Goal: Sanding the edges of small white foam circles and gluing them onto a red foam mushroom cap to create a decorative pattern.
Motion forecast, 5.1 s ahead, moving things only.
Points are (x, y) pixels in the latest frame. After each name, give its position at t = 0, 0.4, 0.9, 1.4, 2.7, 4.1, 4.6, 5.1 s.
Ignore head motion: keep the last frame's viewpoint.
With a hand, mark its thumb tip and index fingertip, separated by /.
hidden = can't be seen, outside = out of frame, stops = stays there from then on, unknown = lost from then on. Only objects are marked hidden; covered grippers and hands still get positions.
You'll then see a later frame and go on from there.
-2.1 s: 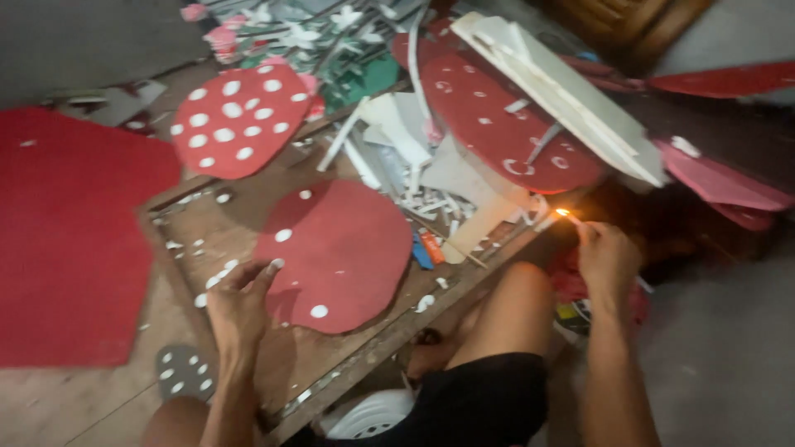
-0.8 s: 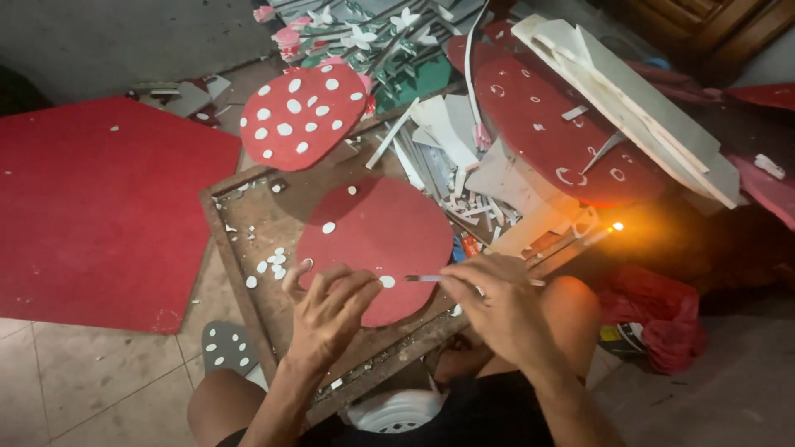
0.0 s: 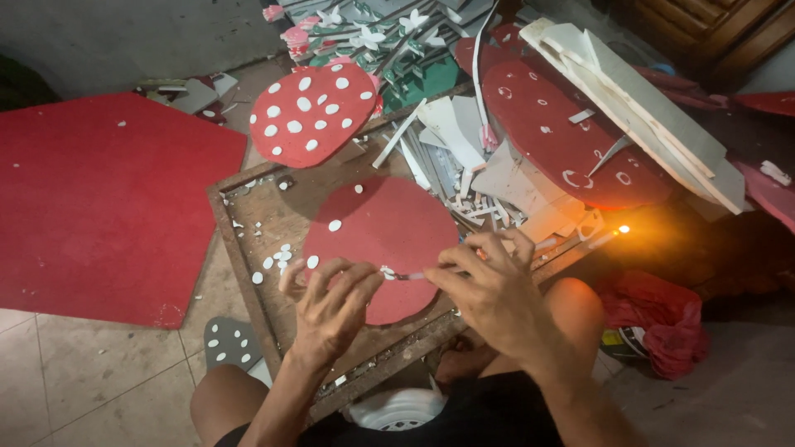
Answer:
translucent glue stick: (453, 276) (459, 287) (466, 281) (466, 295) (545, 281) (460, 285) (429, 285) (418, 280)
small white foam circle: hidden hidden hidden hidden hidden (314, 263) (368, 279) (381, 283)
left hand: (365, 269)/(381, 271) (385, 273)/(389, 271) (369, 274)/(371, 268) (373, 255)/(370, 258) unknown
right hand: (449, 274)/(425, 273) (434, 296)/(426, 272) (435, 264)/(434, 259) (441, 270)/(444, 267) (544, 246)/(537, 256) (455, 281)/(441, 279) (422, 287)/(418, 283) (411, 273)/(415, 285)

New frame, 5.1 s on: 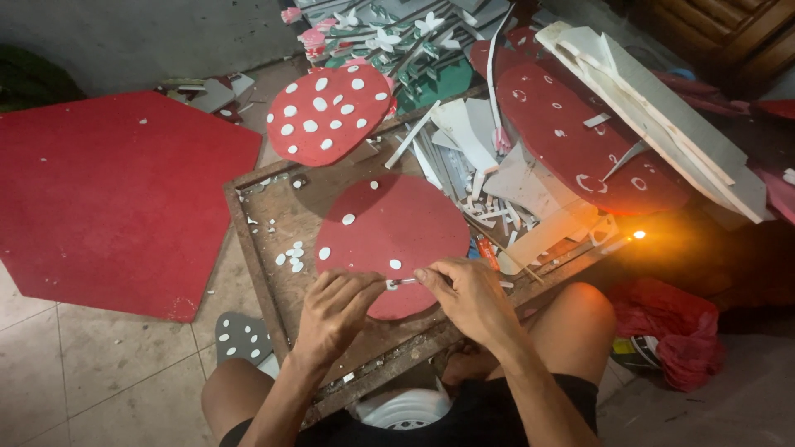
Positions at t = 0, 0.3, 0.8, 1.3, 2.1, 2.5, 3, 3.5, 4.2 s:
translucent glue stick: (429, 282) (427, 284) (455, 270) (466, 285) (471, 300) (469, 300) (492, 293) (483, 298) (620, 262)
small white foam circle: (391, 284) (388, 285) (306, 253) (321, 276) (348, 266) (348, 269) (350, 249) stops
left hand: (370, 288)/(384, 288) (368, 292)/(381, 288) (314, 265)/(313, 261) (321, 284)/(325, 274) (350, 268)/(344, 269) (347, 267)/(337, 277) (283, 272)/(286, 263) (278, 269)/(278, 258) (281, 251)/(290, 257)
right hand: (421, 275)/(425, 287) (414, 277)/(413, 278) (431, 288)/(429, 271) (431, 290)/(435, 275) (435, 297)/(440, 284) (439, 301)/(438, 285) (460, 266)/(468, 272) (459, 267)/(464, 270) (624, 263)/(623, 270)

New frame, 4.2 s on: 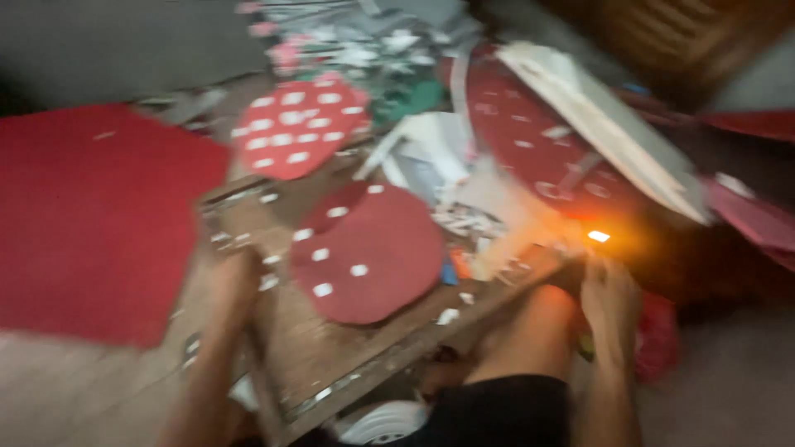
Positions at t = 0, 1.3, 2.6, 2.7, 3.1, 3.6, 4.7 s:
translucent glue stick: (594, 263) (537, 287) (438, 287) (437, 290) (433, 316) (446, 309) (468, 245)
small white foam circle: hidden (400, 284) (406, 295) (403, 294) (412, 279) (420, 257) (421, 198)
left hand: (259, 263)/(268, 269) (377, 296)/(380, 287) (386, 305)/(393, 301) (375, 294)/(385, 295) (387, 291)/(388, 283) (384, 282)/(383, 276) (411, 211)/(408, 190)
right hand: (597, 264)/(597, 271) (518, 284)/(514, 273) (427, 298)/(415, 292) (437, 292)/(414, 295) (421, 321)/(413, 268) (423, 313)/(421, 306) (440, 254)/(451, 244)

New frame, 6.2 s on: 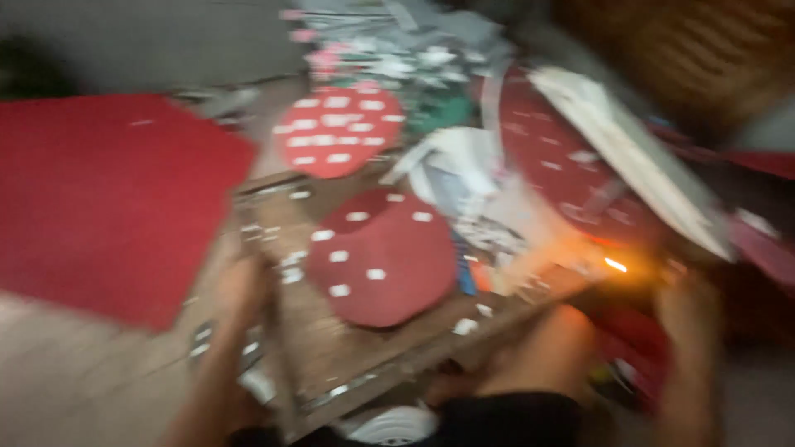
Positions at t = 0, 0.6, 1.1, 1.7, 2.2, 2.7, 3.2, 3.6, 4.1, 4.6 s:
translucent glue stick: hidden (632, 274) (634, 276) (634, 279) (435, 302) (431, 307) (446, 312) (434, 312) (433, 309) (446, 324)
small white foam circle: hidden (302, 295) (307, 292) (329, 291) (376, 312) (380, 314) (364, 310) (380, 315) (381, 317) (364, 313)
left hand: (271, 277)/(272, 271) (301, 301)/(294, 294) (307, 301)/(301, 293) (323, 308)/(325, 296) (367, 333)/(375, 315) (372, 329)/(376, 318) (351, 313)/(359, 314) (377, 326)/(380, 318) (375, 318)/(378, 315) (364, 326)/(363, 321)
right hand: (671, 281)/(673, 272) (602, 261)/(604, 258) (605, 261)/(610, 265) (596, 265)/(604, 265) (423, 305)/(422, 305) (414, 312)/(415, 309) (432, 313)/(431, 313) (423, 311)/(419, 308) (424, 314)/(407, 311) (415, 341)/(405, 300)

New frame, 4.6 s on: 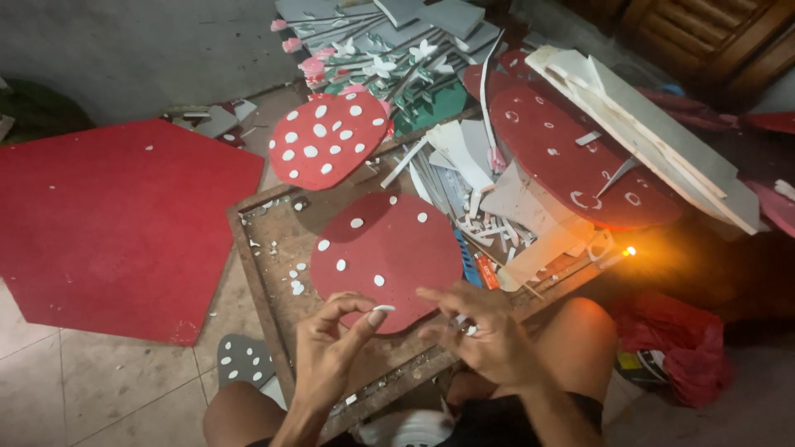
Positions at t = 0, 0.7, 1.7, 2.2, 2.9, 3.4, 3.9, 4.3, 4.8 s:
translucent glue stick: (462, 323) (475, 317) (460, 325) (458, 327) (452, 329) (444, 334) (466, 317) (461, 325) (460, 327)
small white foam circle: (384, 308) (371, 248) (379, 242) stops
small white foam circle: hidden hidden hidden hidden hidden (283, 286) (388, 301) (380, 297) (366, 306)
left hand: (379, 321)/(379, 316) (369, 253)/(366, 251) (370, 225)/(369, 227) (379, 242)/(365, 246) (272, 269)/(274, 260) (283, 269)/(281, 266) (384, 311)/(381, 300) (377, 309)/(374, 296) (363, 320)/(359, 308)
right hand: (429, 339)/(420, 296) (464, 294)/(457, 300) (450, 292)/(446, 305) (450, 294)/(444, 305) (441, 294)/(441, 316) (439, 302)/(424, 302) (447, 315)/(443, 304) (439, 322)/(440, 315) (437, 324)/(437, 312)

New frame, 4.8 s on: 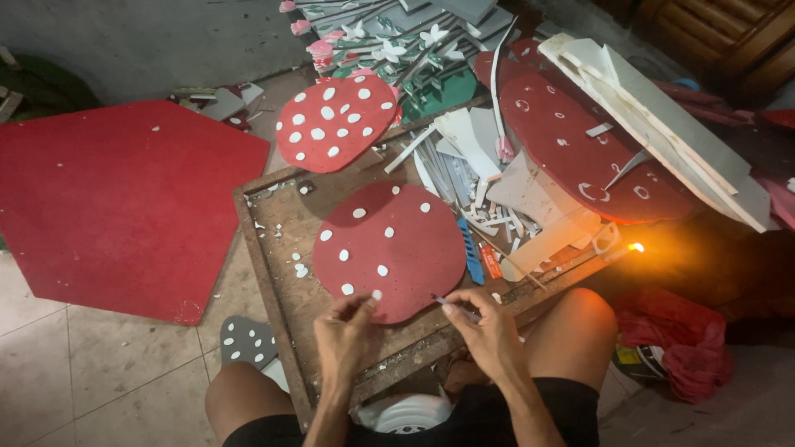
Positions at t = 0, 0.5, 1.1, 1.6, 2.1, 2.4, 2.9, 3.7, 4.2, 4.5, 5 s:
translucent glue stick: (470, 317) (454, 322) (468, 318) (447, 311) (474, 315) (479, 318) (480, 315) (449, 329) (452, 318) (442, 318) (425, 313)
small white foam circle: (376, 294) (402, 295) (405, 298) (413, 301) (351, 243) hidden hidden (358, 240) stops
small white foam circle: hidden hidden hidden hidden hidden hidden hidden (298, 269) (270, 289) (273, 290) (352, 319)
left hand: (373, 307)/(369, 296) (397, 305)/(392, 297) (401, 309)/(395, 298) (408, 310)/(399, 297) (352, 253)/(348, 245) (369, 242)/(368, 238) (369, 245)/(363, 243) (297, 274)/(289, 274) (265, 291)/(262, 285) (259, 301)/(263, 295) (334, 327)/(342, 320)
right hand: (446, 312)/(446, 302) (425, 313)/(426, 302) (431, 304)/(434, 292) (423, 303)/(439, 274) (470, 284)/(473, 273) (476, 293)/(479, 276) (475, 291)/(479, 273) (435, 300)/(428, 301) (433, 309)/(430, 292) (428, 308)/(427, 296) (396, 318)/(394, 310)

